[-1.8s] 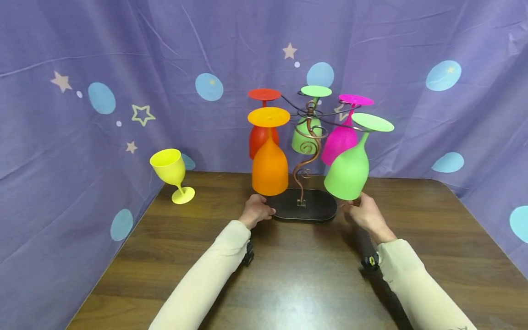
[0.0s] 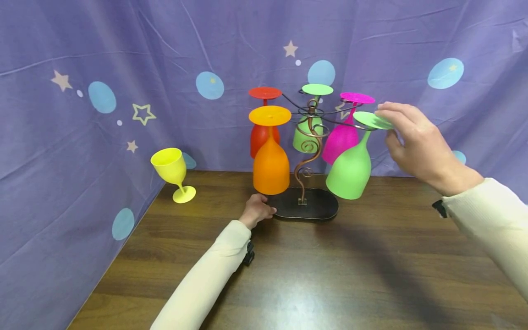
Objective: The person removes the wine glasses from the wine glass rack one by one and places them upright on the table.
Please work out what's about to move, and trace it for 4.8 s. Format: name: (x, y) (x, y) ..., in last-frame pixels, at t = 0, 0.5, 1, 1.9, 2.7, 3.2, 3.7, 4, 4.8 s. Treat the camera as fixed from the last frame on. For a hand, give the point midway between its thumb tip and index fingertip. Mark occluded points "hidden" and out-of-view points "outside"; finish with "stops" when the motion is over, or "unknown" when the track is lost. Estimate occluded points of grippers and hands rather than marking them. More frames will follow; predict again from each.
green plastic wine glass: (354, 163) (359, 166) (357, 167) (351, 167) (354, 159) (350, 154) (356, 151) (356, 152) (377, 157)
right hand: (379, 120) (379, 126) (380, 127) (366, 123) (361, 111) (358, 107) (358, 103) (360, 104) (403, 106)

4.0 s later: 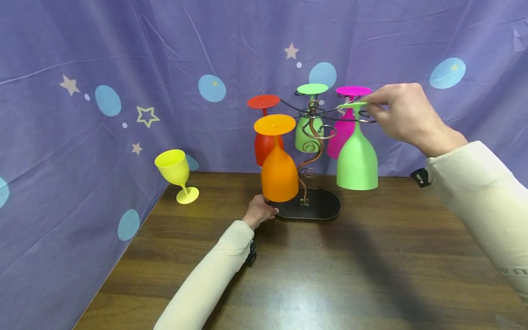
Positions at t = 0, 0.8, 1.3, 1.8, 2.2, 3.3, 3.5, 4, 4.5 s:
green plastic wine glass: (357, 152) (378, 157) (381, 178) (360, 208) (342, 218) (305, 224) (297, 224) (265, 224) (248, 216)
left hand: (270, 206) (270, 206) (268, 206) (277, 214) (299, 228) (281, 228) (270, 226) (241, 225) (224, 216)
right hand: (361, 104) (403, 107) (414, 136) (391, 174) (371, 185) (341, 213) (335, 211) (335, 204) (330, 203)

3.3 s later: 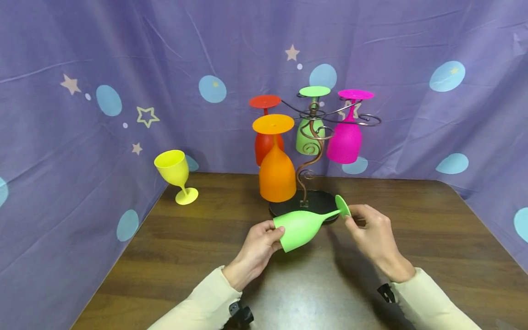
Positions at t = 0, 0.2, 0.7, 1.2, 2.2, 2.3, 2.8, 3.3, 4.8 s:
green plastic wine glass: (305, 225) (297, 225) (266, 225) (248, 217) (230, 188) (231, 187) (224, 179) (213, 174) (212, 173)
left hand: (280, 229) (270, 228) (241, 226) (224, 216) (208, 187) (211, 185) (212, 177) (203, 174) (200, 171)
right hand: (341, 215) (335, 213) (335, 205) (330, 204) stops

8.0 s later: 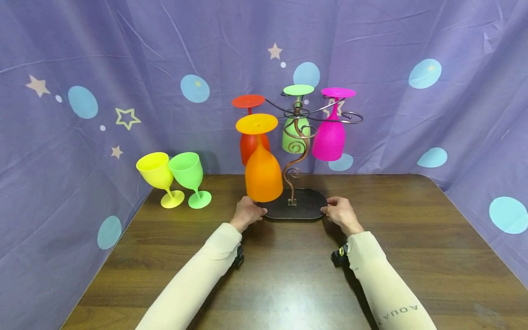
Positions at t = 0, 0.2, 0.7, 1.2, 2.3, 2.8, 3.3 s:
right hand: (319, 205) (320, 204) (355, 139) (344, 93) (341, 96) (331, 91) (320, 90)

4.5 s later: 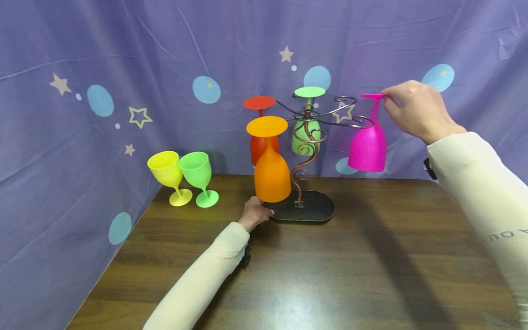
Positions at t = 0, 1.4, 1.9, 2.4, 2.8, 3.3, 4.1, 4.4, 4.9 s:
magenta plastic wine glass: (370, 139) (347, 197) (337, 213) (325, 223) (317, 228) (304, 227) (260, 221) (242, 219) (225, 213)
left hand: (266, 209) (276, 223) (301, 241) (297, 236) (289, 235) (277, 232) (233, 225) (219, 222) (208, 210)
right hand: (378, 97) (374, 166) (363, 185) (355, 197) (350, 208) (339, 213) (332, 203) (325, 210) (325, 207)

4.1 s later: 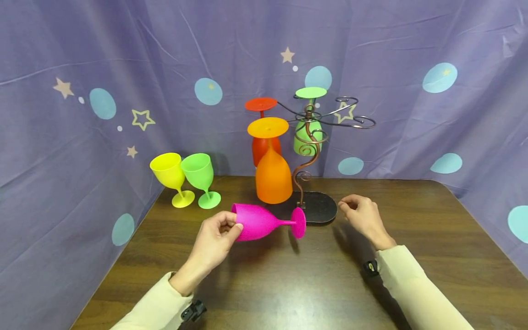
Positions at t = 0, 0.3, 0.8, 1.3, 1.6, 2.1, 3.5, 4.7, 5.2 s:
magenta plastic wine glass: (262, 222) (244, 220) (227, 214) (203, 196) (195, 194) (184, 195) (182, 195) (173, 189) (173, 189)
left hand: (235, 226) (222, 224) (210, 212) (192, 196) (184, 196) (176, 191) (176, 183) (255, 138) (261, 131)

